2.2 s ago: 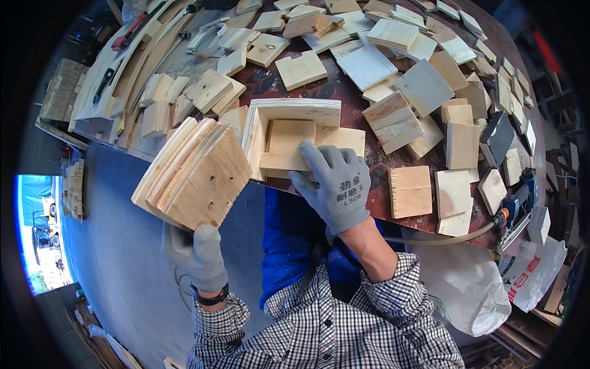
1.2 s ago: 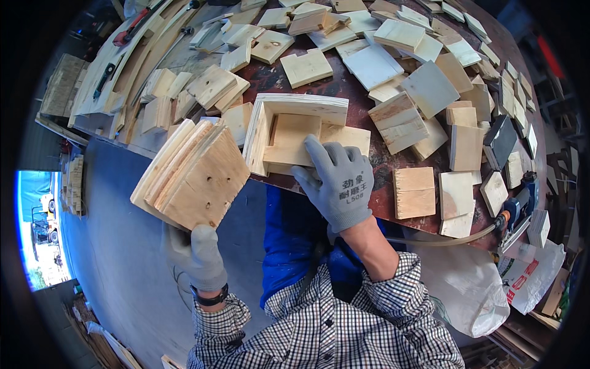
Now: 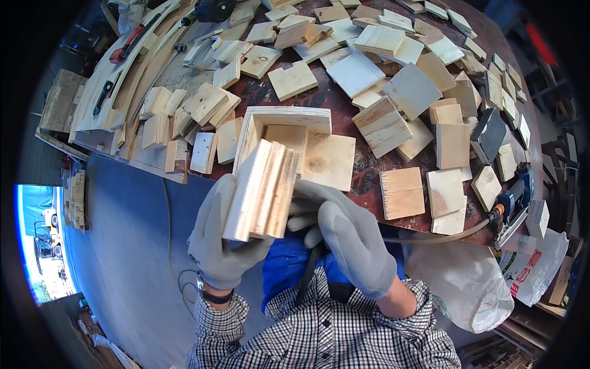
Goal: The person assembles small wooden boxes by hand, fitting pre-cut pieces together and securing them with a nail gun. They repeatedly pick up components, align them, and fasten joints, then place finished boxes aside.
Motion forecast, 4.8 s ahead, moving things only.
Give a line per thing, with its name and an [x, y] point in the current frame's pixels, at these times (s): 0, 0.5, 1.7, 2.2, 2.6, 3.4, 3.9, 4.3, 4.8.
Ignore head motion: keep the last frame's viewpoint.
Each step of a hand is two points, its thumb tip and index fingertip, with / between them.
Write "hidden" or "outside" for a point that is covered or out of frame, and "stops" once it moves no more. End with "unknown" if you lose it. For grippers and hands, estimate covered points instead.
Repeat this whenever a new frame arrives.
stack of plywood squares: [262, 190] [330, 199] [342, 234] [363, 235] [367, 239] [362, 232] [352, 228] [345, 226] [338, 229]
left hand: [275, 231]/[227, 187] [336, 256]/[291, 177] [365, 263]/[324, 184] [378, 263]/[354, 189] [382, 262]/[361, 195] [378, 251]/[355, 184] [372, 246]/[350, 183] [367, 247]/[341, 181] [361, 256]/[333, 187]
right hand: [321, 208]/[299, 187] [349, 232]/[347, 184] [361, 271]/[372, 226] [375, 275]/[390, 227] [380, 279]/[395, 232] [389, 215]/[419, 184] [384, 213]/[415, 183] [380, 215]/[413, 182] [379, 216]/[409, 184]

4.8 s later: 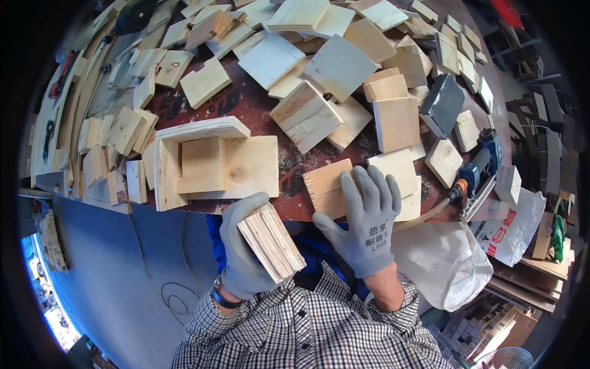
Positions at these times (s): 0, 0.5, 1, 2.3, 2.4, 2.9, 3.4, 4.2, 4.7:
stack of plywood squares: [271, 243] [274, 247] [192, 276] [182, 247] [180, 245] [194, 240] [149, 250] [187, 248] [181, 248]
notched pale plywood piece: [201, 165] [201, 165] [201, 165] [201, 165] [201, 165] [201, 165] [201, 165] [198, 170] [246, 171]
pale plywood square with a brown patch: [395, 172] [379, 185] [393, 177] stops
left hand: [304, 262]/[256, 201] [307, 264]/[260, 202] [167, 277]/[150, 229] [182, 269]/[164, 223] [177, 269]/[168, 230] [198, 267]/[182, 214] [147, 271]/[130, 212] [166, 241]/[182, 203] [172, 258]/[174, 207]
right hand: [319, 214]/[348, 176] [362, 191]/[379, 159] [239, 226]/[239, 194] [223, 221]/[218, 195] [227, 220]/[221, 192] [245, 213]/[237, 184] [230, 198]/[238, 159] [221, 201]/[231, 158] [273, 198]/[292, 161]

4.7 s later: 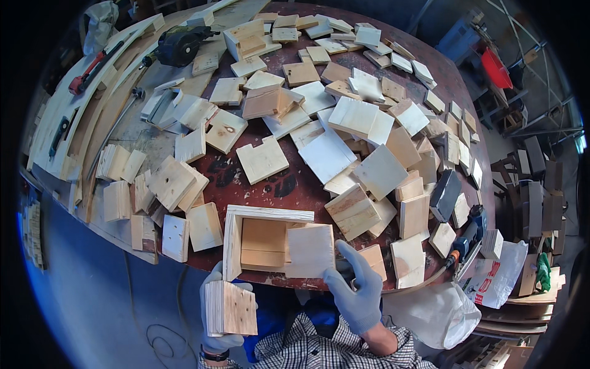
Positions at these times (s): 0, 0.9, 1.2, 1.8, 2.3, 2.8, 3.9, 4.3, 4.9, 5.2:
orange-brown block with a jagged edge: [371, 264] [371, 264] [362, 266] [367, 265] [339, 259] [361, 261] stops
left hand: [228, 318]/[219, 269] [236, 344]/[209, 270] [233, 342]/[207, 273] [239, 347]/[211, 274] [243, 346]/[213, 276] [237, 332]/[210, 270] [255, 345]/[222, 279] [249, 348]/[221, 282] [241, 339]/[220, 283] [251, 350]/[219, 280]
right hand: [326, 273]/[339, 244] [334, 266]/[350, 247] [350, 293]/[376, 257] [361, 294]/[378, 255] [331, 290]/[355, 246] [347, 286]/[376, 252] [279, 282]/[301, 247] [284, 284]/[305, 248] [275, 286]/[292, 251] [276, 286]/[285, 253]

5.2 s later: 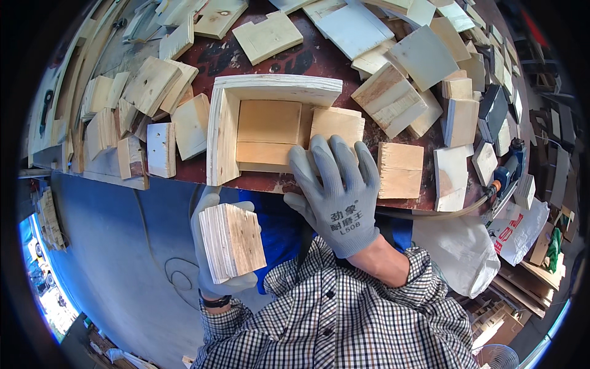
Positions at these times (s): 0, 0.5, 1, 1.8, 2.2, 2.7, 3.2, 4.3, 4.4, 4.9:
stack of plywood squares: [232, 243] [238, 236] [240, 236] [240, 234] [266, 252] [302, 246] [308, 231] [383, 246] [379, 248] [367, 252]
orange-brown block with a seam: [268, 133] [268, 133] [268, 133] [265, 126] [333, 224] [337, 238] [371, 287] [404, 218] [403, 219] [386, 217]
left hand: [255, 289]/[215, 194] [266, 279]/[224, 192] [268, 276]/[225, 191] [273, 272]/[223, 190] [302, 263]/[248, 206] [330, 246]/[283, 207] [333, 227]/[274, 196] [366, 262]/[402, 211] [361, 269]/[402, 212] [347, 269]/[386, 217]
right hand: [290, 197]/[301, 151] [269, 177]/[306, 119] [281, 172]/[307, 119] [264, 160]/[295, 104] [354, 252]/[365, 227] [354, 281]/[358, 262] [380, 291]/[404, 289] [412, 240]/[420, 220] [410, 242]/[417, 222] [400, 237]/[403, 212]

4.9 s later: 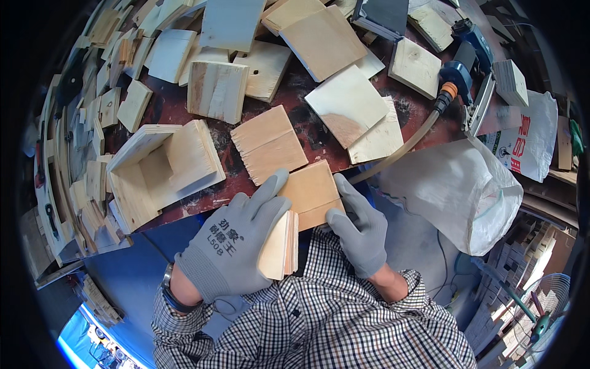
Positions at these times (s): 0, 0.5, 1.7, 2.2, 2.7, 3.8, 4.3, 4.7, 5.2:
stack of plywood squares: [279, 244] [279, 246] [202, 257] [196, 256] [148, 267] [161, 257] [164, 260] [168, 263] [167, 264]
notched pale plywood piece: [191, 156] [191, 156] [191, 156] [191, 156] [191, 156] [191, 156] [201, 152] [200, 159] [168, 178]
orange-brown block with a seam: [312, 195] [315, 192] [285, 145] [264, 157] [149, 189] [139, 188] [132, 201] stops
left hand: [269, 267]/[284, 201] [268, 270]/[285, 202] [243, 272]/[164, 225] [235, 271]/[162, 226] [178, 274]/[126, 242] [187, 278]/[146, 227] [192, 284]/[149, 230] [197, 286]/[150, 232] [199, 287]/[148, 233]
right hand: [332, 212]/[338, 179] [333, 208]/[339, 179] [319, 159]/[332, 122] [305, 172]/[324, 125] [168, 204]/[176, 164] [179, 201]/[152, 179] [231, 173]/[191, 131] [235, 178]/[191, 143] [201, 196]/[172, 159]

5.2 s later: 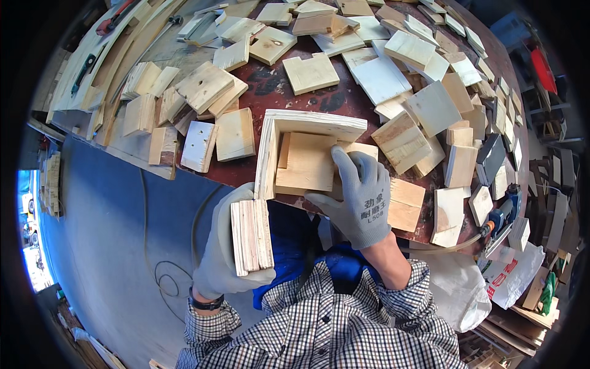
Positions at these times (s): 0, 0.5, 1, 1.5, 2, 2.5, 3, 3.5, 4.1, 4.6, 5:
stack of plywood squares: [252, 236] [249, 237] [251, 241] [252, 242] [252, 243] [252, 243] [228, 251] [273, 203] [312, 225] [335, 250] [397, 226]
left hand: [277, 277]/[247, 191] [272, 276]/[247, 194] [272, 280]/[250, 198] [277, 282]/[250, 201] [276, 282]/[248, 201] [276, 283]/[250, 200] [271, 290]/[201, 193] [287, 232]/[234, 128] [301, 244]/[300, 173] [325, 275]/[331, 215] [330, 252]/[334, 211]
right hand: [315, 196]/[331, 152] [322, 195]/[322, 158] [317, 194]/[315, 160] [311, 195]/[313, 162] [307, 196]/[317, 164] [312, 201]/[315, 163] [311, 197]/[312, 162] [325, 199]/[357, 155] [307, 259]/[334, 203] [327, 280]/[350, 223] [414, 243]/[424, 206]

